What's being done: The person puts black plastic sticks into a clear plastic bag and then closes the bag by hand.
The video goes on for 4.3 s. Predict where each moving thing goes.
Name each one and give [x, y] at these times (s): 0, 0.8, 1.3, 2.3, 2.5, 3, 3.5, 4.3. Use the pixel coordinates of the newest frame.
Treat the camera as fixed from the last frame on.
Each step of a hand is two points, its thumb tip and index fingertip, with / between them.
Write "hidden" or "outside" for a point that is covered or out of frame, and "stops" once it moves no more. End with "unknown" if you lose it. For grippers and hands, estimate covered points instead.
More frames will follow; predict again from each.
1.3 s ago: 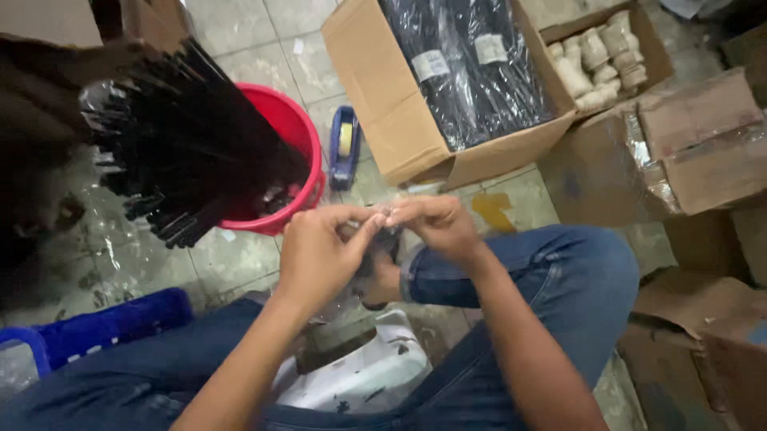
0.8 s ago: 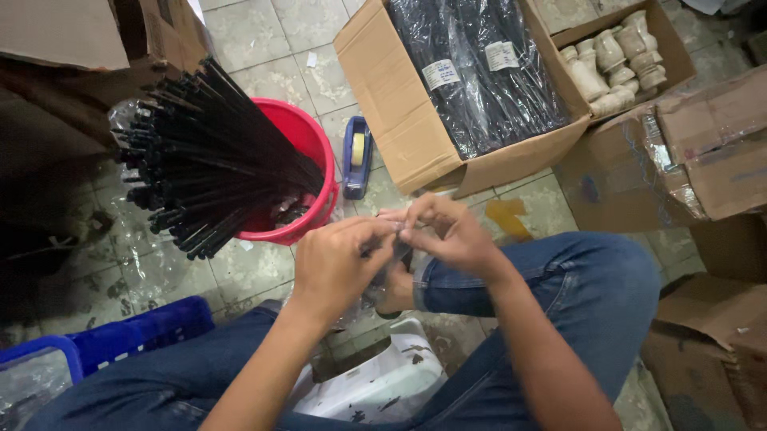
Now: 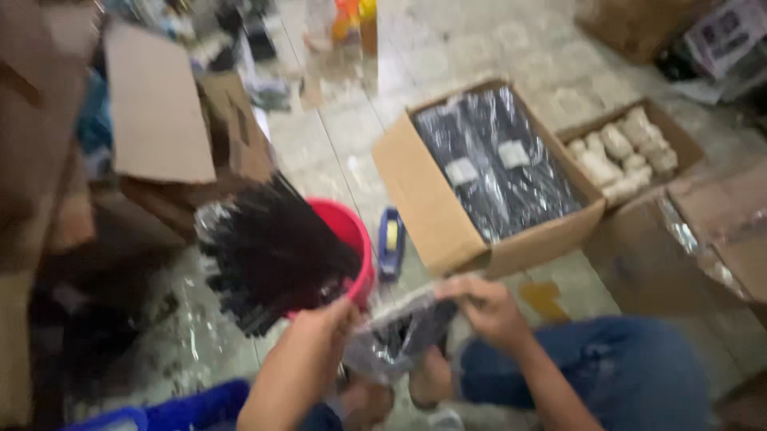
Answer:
clear plastic bag of black sticks: [399, 333] [396, 331] [397, 325] [409, 321] [409, 320] [402, 317] [407, 320] [413, 316]
left hand: [346, 341]/[355, 332] [362, 355]/[344, 303] [331, 323]/[338, 318] [352, 318]/[368, 329] [352, 312]/[362, 317] [314, 313]/[309, 306] [360, 311]/[353, 311] [364, 312]/[380, 298]
right hand: [456, 295]/[438, 296] [450, 291]/[441, 293] [449, 291]/[439, 290] [451, 283]/[442, 281] stops

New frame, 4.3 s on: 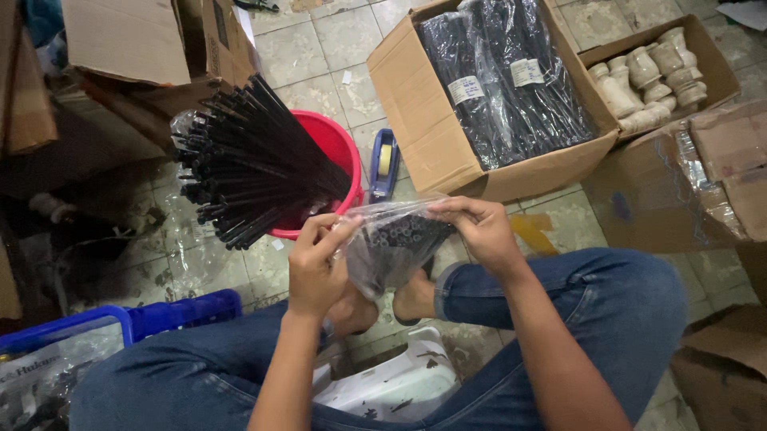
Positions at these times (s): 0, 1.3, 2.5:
left hand: [344, 233]/[361, 219] [324, 241]/[347, 233] [325, 235]/[343, 221]

